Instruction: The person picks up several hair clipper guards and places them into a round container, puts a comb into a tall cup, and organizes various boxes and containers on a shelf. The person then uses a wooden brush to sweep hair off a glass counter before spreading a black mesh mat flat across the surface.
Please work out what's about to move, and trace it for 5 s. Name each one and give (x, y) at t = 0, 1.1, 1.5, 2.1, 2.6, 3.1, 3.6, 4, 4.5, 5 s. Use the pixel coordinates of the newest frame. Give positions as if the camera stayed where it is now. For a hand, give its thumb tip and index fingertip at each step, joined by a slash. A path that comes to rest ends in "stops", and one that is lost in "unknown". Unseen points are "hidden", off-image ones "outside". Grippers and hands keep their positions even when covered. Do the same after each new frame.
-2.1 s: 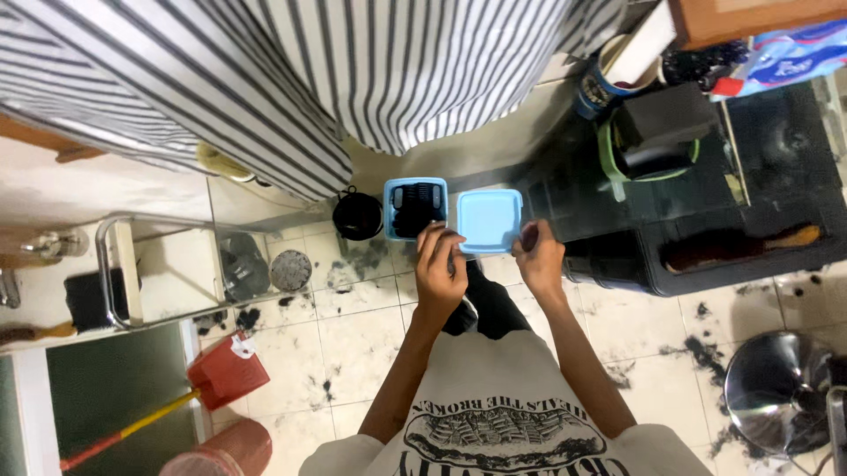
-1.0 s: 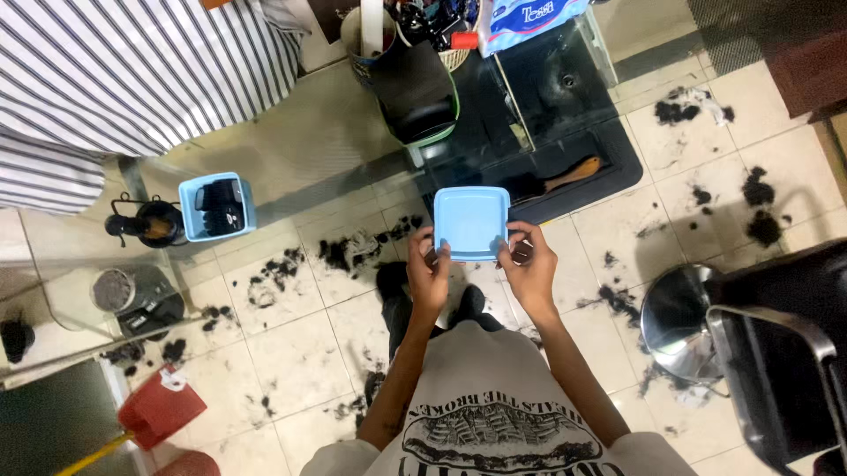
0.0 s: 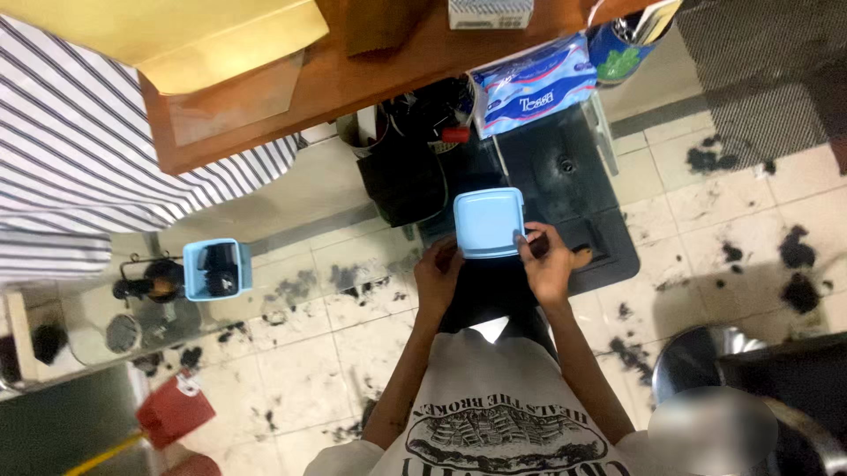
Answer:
light blue lidded box: (488, 222) (473, 173) (486, 162) stops
open blue box of clipper guards: (216, 270) (216, 270) (216, 270) (216, 270) (216, 270) (216, 270) (221, 264) (230, 259) (269, 295) (374, 311)
left hand: (461, 251)/(454, 232) (472, 218)/(458, 196) (465, 241)/(452, 220) (381, 311)/(356, 291) (259, 378)/(230, 360) (214, 362)/(186, 348) (193, 311)/(167, 297) (186, 293)/(176, 283) (220, 306)/(218, 309) (335, 319)/(333, 321)
right hand: (517, 236)/(526, 226) (509, 205)/(510, 173) (510, 227)/(510, 194) (413, 304)/(399, 271) (293, 360)/(273, 337) (257, 318)/(240, 296) (243, 261)/(245, 232) (246, 253)/(237, 238) (280, 294)/(284, 273) (389, 337)/(398, 313)

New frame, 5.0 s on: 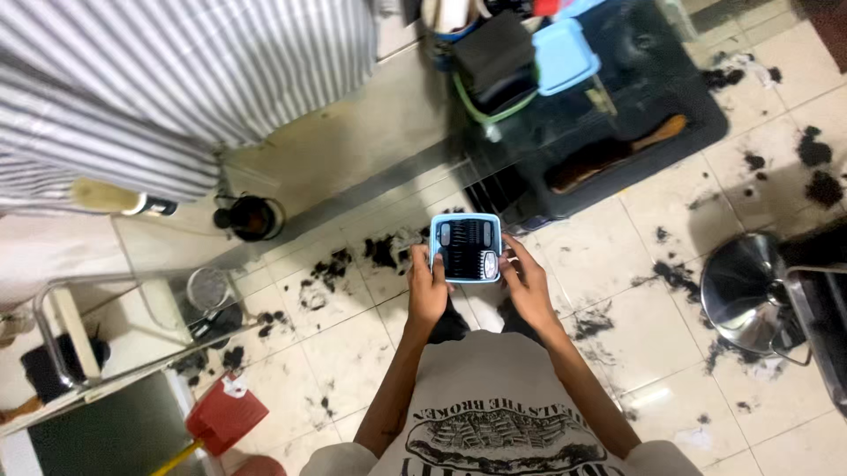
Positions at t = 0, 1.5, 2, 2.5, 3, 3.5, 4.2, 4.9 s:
open blue box of clipper guards: (466, 247) (658, 69) (657, 44) (635, 17) (623, 12) stops
left hand: (438, 254)/(435, 257) (637, 67)/(629, 70) (654, 54)/(639, 44) (648, 45)/(629, 35) (652, 61)/(637, 44) (617, 118)/(602, 99) (489, 263)/(472, 248) (401, 308)/(385, 296)
right hand: (500, 261)/(502, 237) (698, 81)/(690, 61) (690, 51)/(679, 35) (668, 41)/(663, 20) (674, 59)/(669, 31) (652, 99)/(635, 70) (520, 231)/(496, 212) (423, 260)/(400, 247)

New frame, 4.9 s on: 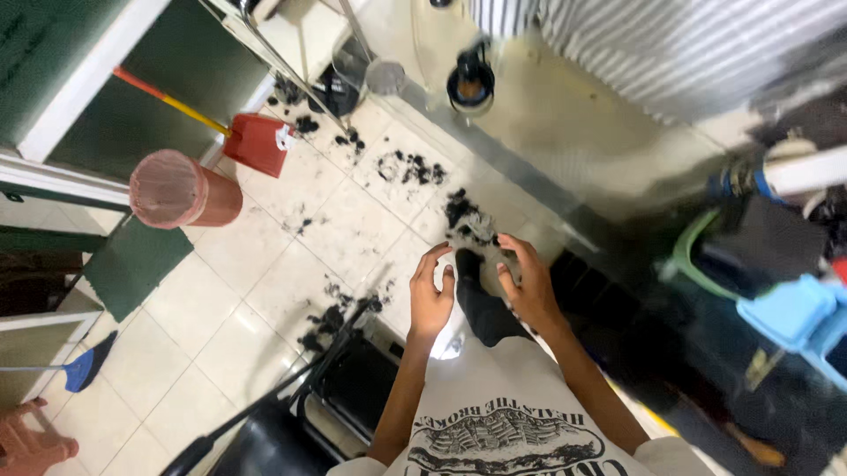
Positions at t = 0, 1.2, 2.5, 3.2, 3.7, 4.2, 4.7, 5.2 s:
black shaving bowl and brush stand: (471, 85) (470, 93) (563, 253) (622, 398) (739, 426) (826, 424) outside outside
left hand: (446, 267)/(449, 247) (462, 68)/(456, 70) (557, 252)/(560, 230) (625, 408)/(630, 378) (757, 439)/(750, 402) outside/(835, 410) outside outside/(840, 383)
right hand: (501, 264)/(502, 236) (487, 95)/(495, 105) (567, 270)/(578, 270) (627, 428)/(633, 421) (757, 459)/(756, 454) outside outside outside

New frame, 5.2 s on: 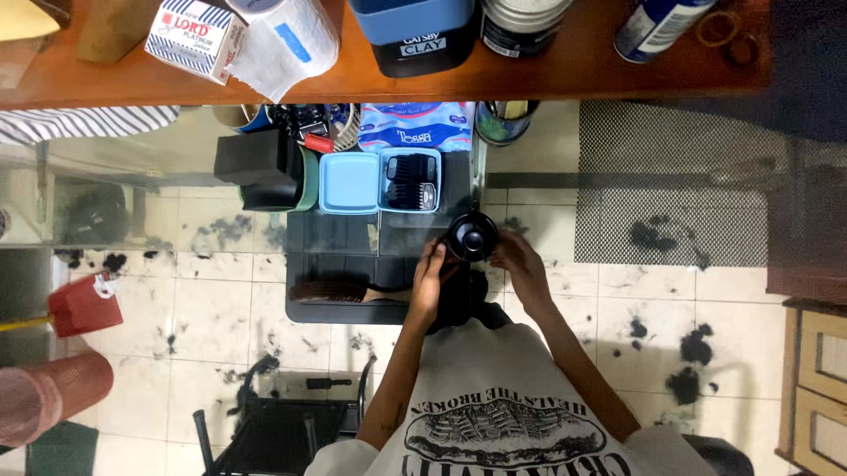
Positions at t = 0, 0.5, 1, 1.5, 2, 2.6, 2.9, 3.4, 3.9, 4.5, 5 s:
open blue box of clipper guards: (410, 180) (410, 180) (410, 180) (410, 180) (410, 180) (420, 176) (432, 210) (484, 234) (549, 217) (532, 202) (534, 187)
black shaving bowl and brush stand: (472, 235) (470, 213) (461, 187) (483, 172) (483, 172) (483, 172) (483, 172) (483, 172) (483, 172) (483, 172) (494, 182)
left hand: (438, 244)/(436, 236) (448, 224)/(447, 204) (452, 218)/(438, 195) (379, 209)/(371, 204) (385, 185)/(384, 190) (380, 178)/(375, 183) (401, 220)/(395, 221) (455, 243)/(456, 239) (543, 223)/(533, 232) (531, 214)/(526, 213) (487, 197)/(479, 189)
right hand: (500, 248)/(497, 230) (488, 229)/(490, 215) (475, 209)/(479, 191) (454, 225)/(453, 218) (442, 213)/(441, 213) (448, 200)/(451, 195) (460, 226)/(457, 231) (511, 254)/(510, 248) (597, 233)/(595, 226) (586, 216)/(583, 209) (584, 230)/(568, 236)

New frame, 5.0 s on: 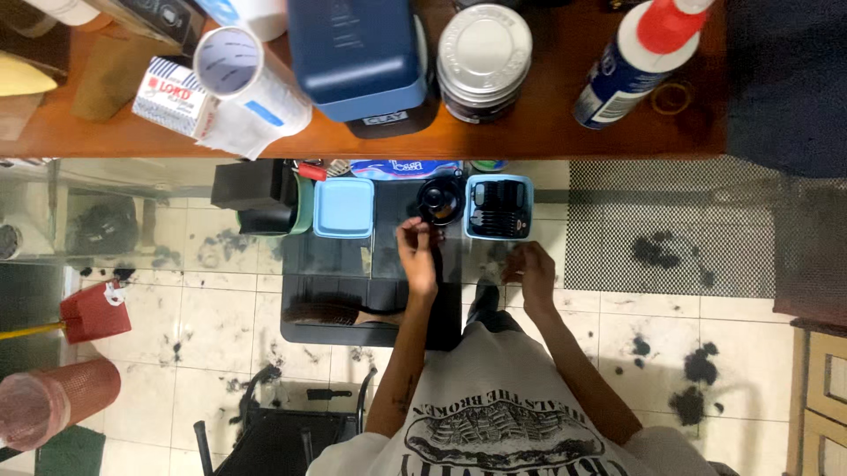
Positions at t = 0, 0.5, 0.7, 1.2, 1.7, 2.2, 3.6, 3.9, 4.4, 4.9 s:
black shaving bowl and brush stand: (439, 201) (435, 202) (430, 204) (408, 207) (377, 224) stops
round jar with white speckled top: (8, 242) (8, 242) (8, 242) (8, 242) (8, 242) (8, 242) (8, 242) (8, 242) (8, 242) (40, 265)
left hand: (423, 217)/(418, 209) (424, 203)/(417, 200) (421, 209)/(414, 208) (401, 221)/(397, 222) (361, 256)/(365, 249) (272, 318)/(266, 299) (78, 386)/(50, 373) (43, 367)/(14, 354) (5, 304)/outside (37, 281)/outside
right hand: (527, 248)/(513, 254) (485, 253)/(474, 262) (481, 254)/(472, 258) (491, 235)/(501, 221) (463, 263)/(468, 250) (309, 305)/(301, 281) (98, 353)/(75, 335) (57, 334)/(36, 321) (42, 290)/(20, 262) (37, 285)/(13, 248)

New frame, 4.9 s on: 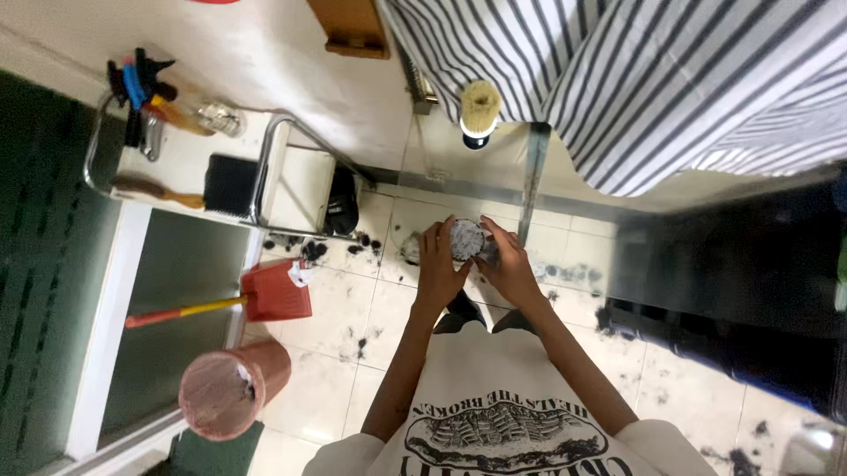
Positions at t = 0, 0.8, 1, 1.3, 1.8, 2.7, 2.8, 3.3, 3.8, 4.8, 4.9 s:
round jar with white speckled top: (464, 239) (518, 261) (581, 285) (696, 354) outside outside outside outside outside outside outside
left hand: (473, 260)/(454, 212) (514, 287)/(506, 234) (570, 313)/(570, 254) (673, 375)/(691, 315) (788, 464)/(835, 412) outside outside outside outside outside outside
right hand: (477, 265)/(483, 217) (534, 262)/(541, 238) (587, 281)/(591, 269) (697, 337)/(697, 334) outside outside outside outside outside outside outside

